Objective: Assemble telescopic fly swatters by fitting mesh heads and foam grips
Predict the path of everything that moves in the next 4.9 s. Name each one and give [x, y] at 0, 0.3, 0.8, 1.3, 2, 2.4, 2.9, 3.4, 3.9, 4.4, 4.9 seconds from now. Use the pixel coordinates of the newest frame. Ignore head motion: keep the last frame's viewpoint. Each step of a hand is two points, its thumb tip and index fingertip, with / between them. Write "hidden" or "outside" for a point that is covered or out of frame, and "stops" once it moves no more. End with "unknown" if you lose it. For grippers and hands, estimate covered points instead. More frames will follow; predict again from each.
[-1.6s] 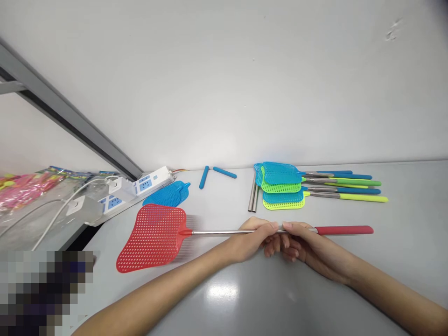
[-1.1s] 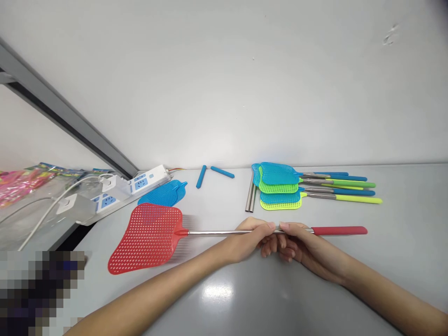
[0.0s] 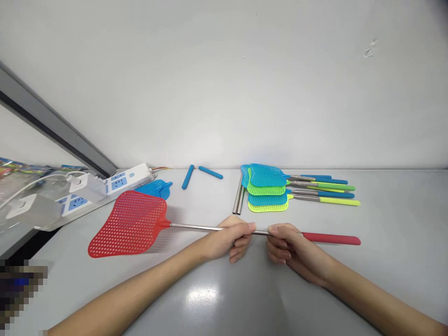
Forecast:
red telescopic fly swatter: [220, 229] [218, 221] [220, 215] [217, 210] [215, 208] [216, 208] [219, 208] [224, 206] [226, 204] [228, 203] [221, 202]
left hand: [256, 225]/[237, 244] [252, 217]/[231, 236] [247, 210]/[231, 234] [244, 205]/[229, 230] [239, 203]/[226, 227] [237, 202]/[224, 226] [233, 202]/[218, 222] [228, 199]/[214, 220] [226, 197]/[210, 216] [224, 196]/[208, 215] [228, 196]/[213, 217]
right hand: [271, 228]/[289, 245] [271, 223]/[287, 243] [274, 219]/[288, 239] [275, 214]/[293, 230] [277, 211]/[295, 226] [278, 211]/[295, 226] [278, 210]/[295, 224] [280, 209]/[296, 224] [281, 208]/[296, 221] [280, 208]/[295, 220] [282, 204]/[296, 219]

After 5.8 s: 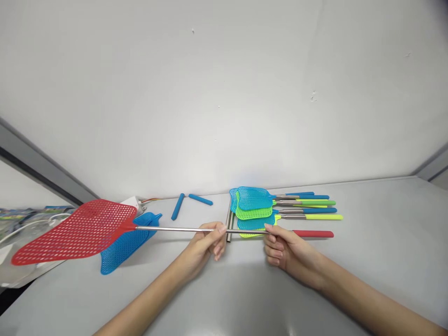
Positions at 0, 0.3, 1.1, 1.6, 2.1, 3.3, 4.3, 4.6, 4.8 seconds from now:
red telescopic fly swatter: [189, 230] [182, 253] [177, 261] [174, 262] [178, 250] [177, 250] [168, 261] [163, 268] [162, 271]
left hand: [225, 226]/[215, 244] [252, 249]/[241, 266] [245, 248]/[239, 276] [243, 249]/[230, 272] [241, 244]/[226, 262] [238, 242]/[224, 262] [250, 249]/[236, 268] [250, 252]/[250, 276] [250, 252]/[252, 274]
right hand: [269, 225]/[275, 240] [259, 241]/[269, 260] [256, 244]/[269, 263] [258, 245]/[270, 261] [260, 242]/[272, 253] [259, 238]/[272, 252] [253, 243]/[260, 266] [254, 244]/[261, 269] [254, 245]/[260, 270]

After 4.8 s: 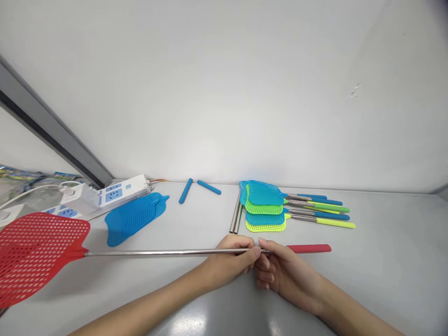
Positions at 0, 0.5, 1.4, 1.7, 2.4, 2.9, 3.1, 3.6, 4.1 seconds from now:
left hand: [260, 246]/[259, 268] [255, 239]/[256, 268] [257, 244]/[265, 275] [258, 245]/[266, 275] [258, 247]/[259, 276] [257, 243]/[251, 274] stops
right hand: [263, 240]/[270, 266] [262, 242]/[269, 264] [262, 244]/[274, 271] [264, 245]/[272, 272] [262, 247]/[265, 274] [271, 236]/[282, 276] stops

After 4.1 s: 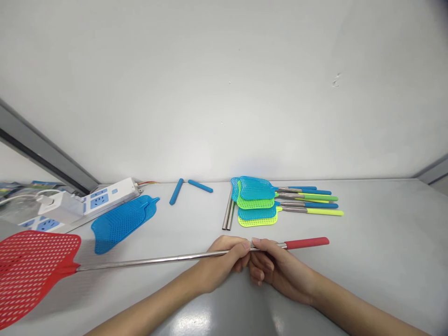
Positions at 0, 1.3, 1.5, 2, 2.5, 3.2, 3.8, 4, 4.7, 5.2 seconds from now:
red telescopic fly swatter: [165, 259] [167, 254] [173, 253] [176, 250] [172, 237] [172, 230] [169, 233] [169, 234] [167, 232] [167, 230]
left hand: [249, 241]/[242, 270] [247, 244]/[231, 270] [247, 243]/[231, 269] [248, 238]/[231, 264] [247, 235]/[227, 257] [240, 231]/[221, 252] [234, 232]/[216, 254] [232, 233]/[214, 255] [225, 231]/[208, 253] [219, 229]/[203, 249]
right hand: [258, 237]/[274, 267] [256, 244]/[275, 263] [258, 244]/[277, 263] [262, 239]/[281, 253] [263, 238]/[280, 249] [262, 236]/[280, 249] [264, 239]/[280, 250] [264, 237]/[280, 248] [263, 235]/[281, 247] [265, 234]/[283, 246]

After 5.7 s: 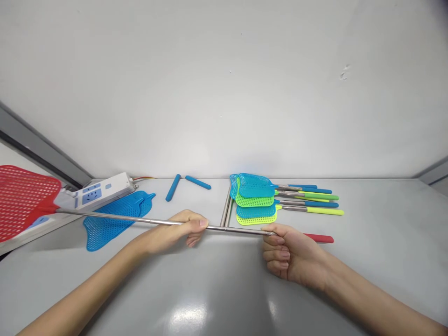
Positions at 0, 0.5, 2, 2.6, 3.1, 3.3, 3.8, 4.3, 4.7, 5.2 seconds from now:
red telescopic fly swatter: [160, 221] [156, 215] [152, 222] [159, 234] [161, 241] [160, 241] [158, 240] [158, 241] stops
left hand: [209, 221]/[190, 239] [201, 214]/[183, 233] [227, 217]/[211, 242] [229, 224]/[210, 249] [231, 228]/[216, 256] [232, 228]/[217, 256] [229, 228]/[217, 256] [229, 228]/[218, 257] stops
right hand: [264, 229]/[282, 242] [267, 224]/[286, 236] [270, 217]/[284, 239] [267, 225]/[279, 248] [265, 228]/[274, 257] [266, 227]/[275, 257] [266, 227]/[274, 256] [267, 225]/[273, 254] [268, 222]/[273, 254] [266, 226]/[273, 255]

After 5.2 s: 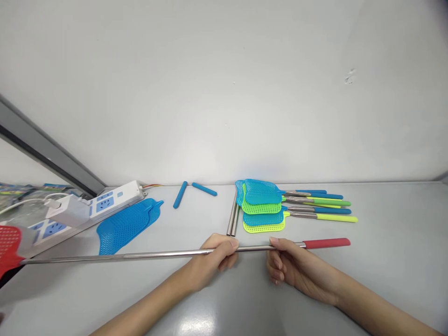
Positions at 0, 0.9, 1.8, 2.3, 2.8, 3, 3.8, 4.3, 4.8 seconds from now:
red telescopic fly swatter: [167, 254] [166, 256] [168, 258] [167, 263] [158, 253] [167, 242] [171, 253] stops
left hand: [237, 239]/[227, 271] [242, 242]/[227, 269] [243, 244]/[231, 271] [247, 249]/[234, 276] [270, 256]/[255, 274] [281, 236]/[275, 273] [247, 238]/[255, 292] [236, 238]/[222, 303] [219, 242]/[213, 291]
right hand: [275, 236]/[283, 267] [277, 234]/[284, 268] [278, 237]/[284, 271] [287, 232]/[294, 273] [286, 232]/[291, 276] [290, 229]/[296, 269] [287, 240]/[320, 271] [288, 239]/[320, 267] [292, 238]/[327, 263]

